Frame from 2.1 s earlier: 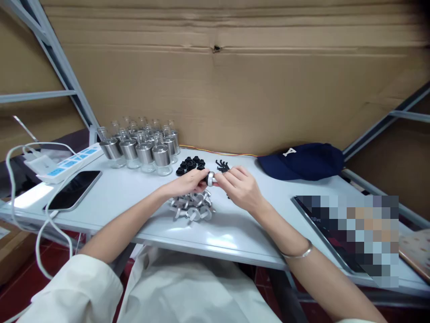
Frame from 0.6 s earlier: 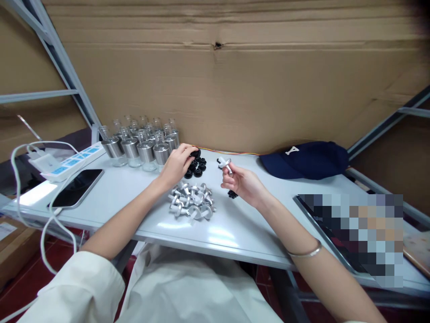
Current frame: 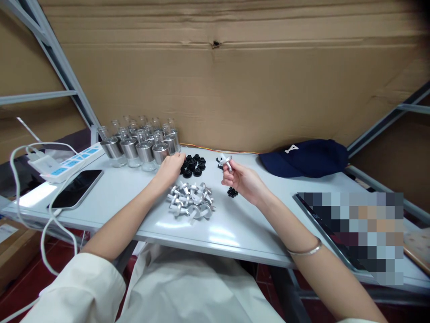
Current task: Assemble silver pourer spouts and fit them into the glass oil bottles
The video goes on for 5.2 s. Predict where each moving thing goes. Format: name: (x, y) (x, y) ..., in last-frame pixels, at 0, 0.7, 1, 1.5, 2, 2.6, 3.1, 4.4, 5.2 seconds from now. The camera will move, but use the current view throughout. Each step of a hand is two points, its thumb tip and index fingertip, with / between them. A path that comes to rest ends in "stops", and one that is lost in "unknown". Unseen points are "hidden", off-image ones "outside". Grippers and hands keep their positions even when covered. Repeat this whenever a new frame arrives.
silver pourer spout: (224, 161) (214, 167) (191, 188) hidden hidden hidden hidden hidden hidden
left hand: (176, 164)/(185, 163) (184, 161)/(186, 157) (187, 161)/(189, 161) unknown
right hand: (226, 157)/(227, 168) (213, 171)/(212, 176) (194, 189)/(194, 190) (201, 193)/(204, 177) (184, 206)/(206, 180) (176, 218)/(191, 185) (194, 177)/(192, 167) unknown

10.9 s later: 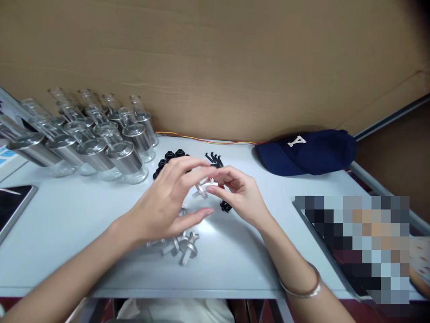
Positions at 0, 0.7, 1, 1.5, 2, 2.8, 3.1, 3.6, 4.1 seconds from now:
small black spout cap: hidden hidden hidden hidden hidden (227, 197) (229, 195) (221, 187) (209, 182)
left hand: (209, 209)/(216, 175) (203, 208)/(207, 191) (200, 204)/(207, 192) (203, 205)/(205, 196) (203, 208)/(203, 197) (202, 208)/(203, 198) (202, 209)/(202, 197) (200, 208)/(200, 195) (191, 200)/(200, 191)
right hand: (206, 187)/(209, 178) (207, 186)/(207, 183) (209, 184)/(207, 178) (210, 184)/(207, 183) (218, 188)/(224, 192) (227, 199)/(231, 205) (231, 193)/(233, 198) (221, 186)/(223, 187) (211, 182)/(205, 181)

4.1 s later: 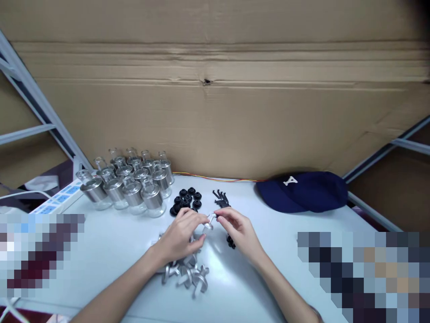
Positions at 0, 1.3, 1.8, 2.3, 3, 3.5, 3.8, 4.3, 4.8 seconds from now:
silver pourer spout: (209, 222) (212, 223) (215, 226) (216, 228) (217, 228) (208, 219) stops
small black spout cap: (217, 218) (221, 213) (223, 218) (224, 220) (224, 221) (215, 208) stops
left hand: (203, 233)/(210, 225) (208, 234)/(215, 222) (210, 239)/(217, 228) (212, 242)/(219, 231) (209, 236)/(218, 229) (206, 230)/(208, 215) (209, 237)/(211, 223) (207, 232)/(210, 223) (207, 233)/(209, 221)
right hand: (218, 218)/(214, 216) (224, 214)/(218, 211) (225, 219)/(212, 219) (224, 220)/(214, 221) (223, 220)/(214, 220) (211, 230)/(213, 208) (214, 228)/(215, 216) (212, 228)/(211, 212) (212, 227)/(204, 219)

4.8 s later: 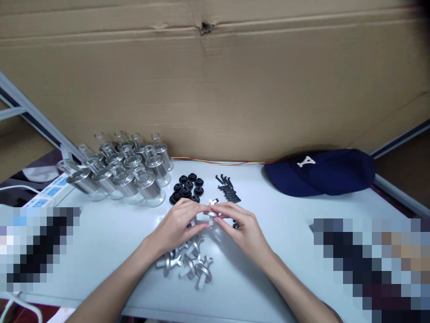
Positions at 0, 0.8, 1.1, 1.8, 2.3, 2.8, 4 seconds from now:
silver pourer spout: (212, 210) (218, 216) (219, 215) (221, 213) (219, 209) (217, 209) (216, 218)
black rubber stopper: hidden (183, 192) (183, 194) (186, 194) (203, 206) (207, 210) (209, 218)
left hand: (209, 226)/(212, 212) (177, 196)/(188, 190) (176, 197)/(185, 191) (188, 196)/(188, 187) (202, 210)/(200, 201) (207, 215)/(207, 206) (209, 223)/(207, 215)
right hand: (215, 219)/(206, 210) (222, 207)/(217, 205) (223, 208)/(218, 204) (226, 208)/(223, 205) (229, 207)/(232, 208) (226, 208)/(231, 209) (217, 219)/(218, 220)

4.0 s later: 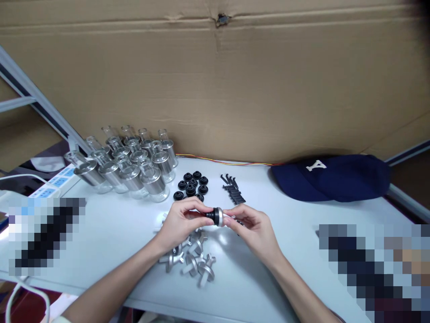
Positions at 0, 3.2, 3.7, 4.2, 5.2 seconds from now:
black rubber stopper: (214, 216) (224, 225) stops
right hand: (222, 219)/(223, 219) (220, 232)/(219, 215) (218, 234)/(217, 216) (218, 236)/(217, 218) (221, 235)/(216, 216)

